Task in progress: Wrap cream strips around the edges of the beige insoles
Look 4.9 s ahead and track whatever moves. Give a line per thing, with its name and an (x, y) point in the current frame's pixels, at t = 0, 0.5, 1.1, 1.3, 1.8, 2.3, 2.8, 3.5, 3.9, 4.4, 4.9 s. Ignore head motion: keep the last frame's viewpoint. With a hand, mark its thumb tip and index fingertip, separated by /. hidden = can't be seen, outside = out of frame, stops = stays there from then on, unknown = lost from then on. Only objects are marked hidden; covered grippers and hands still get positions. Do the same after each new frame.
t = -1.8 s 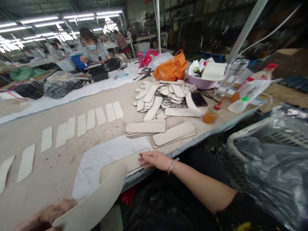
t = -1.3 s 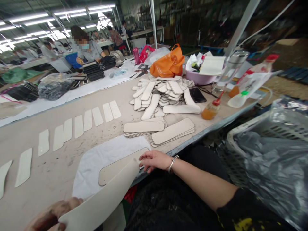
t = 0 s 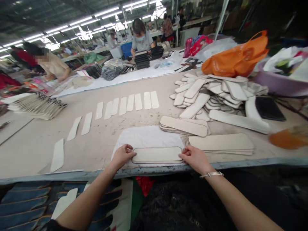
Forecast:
beige insole: (158, 162) (158, 162) (155, 161) (156, 160) (156, 160) (155, 161) (152, 164) (152, 163) (151, 161) (155, 161) (148, 159)
left hand: (135, 153)/(132, 150) (135, 153)/(132, 150) (132, 165)/(136, 160) (132, 165)/(136, 160) (132, 165)/(137, 160) (132, 165)/(136, 160) (129, 161)/(132, 157) (134, 153)/(134, 152) (134, 154)/(134, 151) (134, 153)/(134, 150) (174, 165)/(167, 146)
right hand: (181, 154)/(183, 155) (181, 155)/(183, 155) (181, 155)/(183, 154) (181, 155)/(183, 152) (180, 155)/(183, 152) (181, 155)/(181, 154) (179, 156)/(181, 156) (179, 156)/(180, 156) (166, 156)/(168, 143) (165, 168)/(168, 148) (170, 166)/(169, 150)

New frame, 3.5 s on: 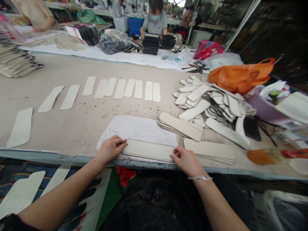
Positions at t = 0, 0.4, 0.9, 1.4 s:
left hand: (127, 143)/(126, 142) (127, 145)/(127, 141) (127, 144)/(126, 140) (168, 164)/(164, 144)
right hand: (173, 155)/(174, 155) (162, 154)/(167, 140) (158, 165)/(164, 146) (162, 163)/(165, 147)

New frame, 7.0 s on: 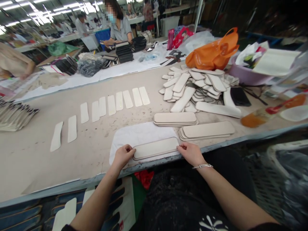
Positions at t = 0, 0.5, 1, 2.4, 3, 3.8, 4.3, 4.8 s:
cream strip: (155, 148) (155, 148) (155, 148) (153, 151) (153, 149) (153, 150) (156, 150) (178, 86)
cream strip: (155, 148) (155, 148) (155, 149) (153, 151) (153, 149) (153, 150) (156, 150) (178, 86)
beige insole: (156, 155) (155, 155) (155, 155) (152, 157) (154, 154) (154, 156) (157, 155) (177, 89)
left hand: (134, 150)/(132, 154) (134, 150)/(132, 153) (134, 150)/(132, 153) (133, 150)/(133, 148) (169, 156)/(161, 141) (144, 161)/(138, 146) unknown
right hand: (179, 147)/(180, 150) (179, 148)/(180, 150) (179, 148)/(180, 151) (151, 166)/(152, 147) (166, 157)/(164, 143) (150, 165)/(152, 145) (169, 150)/(170, 139) (189, 104)/(189, 100)

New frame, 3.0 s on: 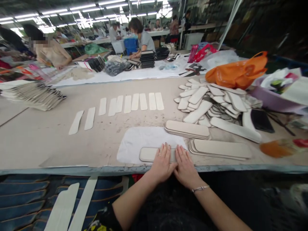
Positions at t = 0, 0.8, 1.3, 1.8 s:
cream strip: (162, 154) (162, 155) (165, 156) (198, 98)
cream strip: (162, 154) (162, 155) (164, 156) (198, 98)
beige insole: (162, 159) (161, 161) (165, 162) (197, 100)
left hand: (178, 165)/(171, 148) (151, 164)/(147, 148) unknown
right hand: (173, 165)/(173, 150) (157, 170)/(161, 150) (178, 158)/(180, 148) (207, 117)/(207, 114)

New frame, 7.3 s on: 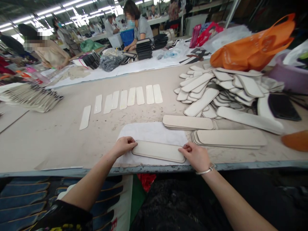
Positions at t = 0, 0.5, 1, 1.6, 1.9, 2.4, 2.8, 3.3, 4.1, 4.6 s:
beige insole: (158, 157) (157, 157) (158, 158) (156, 160) (156, 160) (153, 161) (157, 161) (156, 159) (159, 159) (161, 158)
left hand: (137, 144)/(134, 146) (136, 144)/(134, 146) (136, 144)/(134, 146) (136, 145)/(133, 146) (135, 146)/(134, 147) (134, 152)/(136, 148) (145, 164)/(149, 160) (146, 163)/(150, 160) (146, 162)/(149, 159) (169, 171)/(162, 151)
right hand: (181, 149)/(184, 150) (181, 149)/(184, 150) (181, 149)/(184, 150) (181, 149)/(182, 149) (181, 150)/(182, 150) (167, 161)/(163, 152) (165, 161)/(163, 160) (166, 160)/(163, 159) (170, 163)/(176, 145) (171, 163)/(176, 146)

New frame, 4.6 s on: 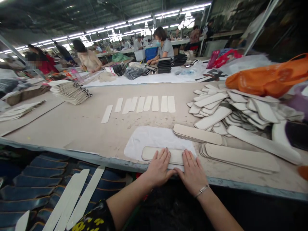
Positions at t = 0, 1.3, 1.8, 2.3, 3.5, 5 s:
cream strip: (167, 155) (229, 98) stops
beige insole: (167, 162) (229, 101) stops
beige insole: (198, 134) (198, 134) (191, 129) (171, 153) (181, 153) (171, 163)
cream strip: (171, 104) (171, 104) (171, 104) (171, 104) (180, 102) (171, 155)
right hand: (177, 167)/(183, 153) (228, 134)/(232, 128) (206, 138)/(208, 137) (185, 162)/(187, 162) (197, 150)/(194, 150) (199, 160)/(201, 166)

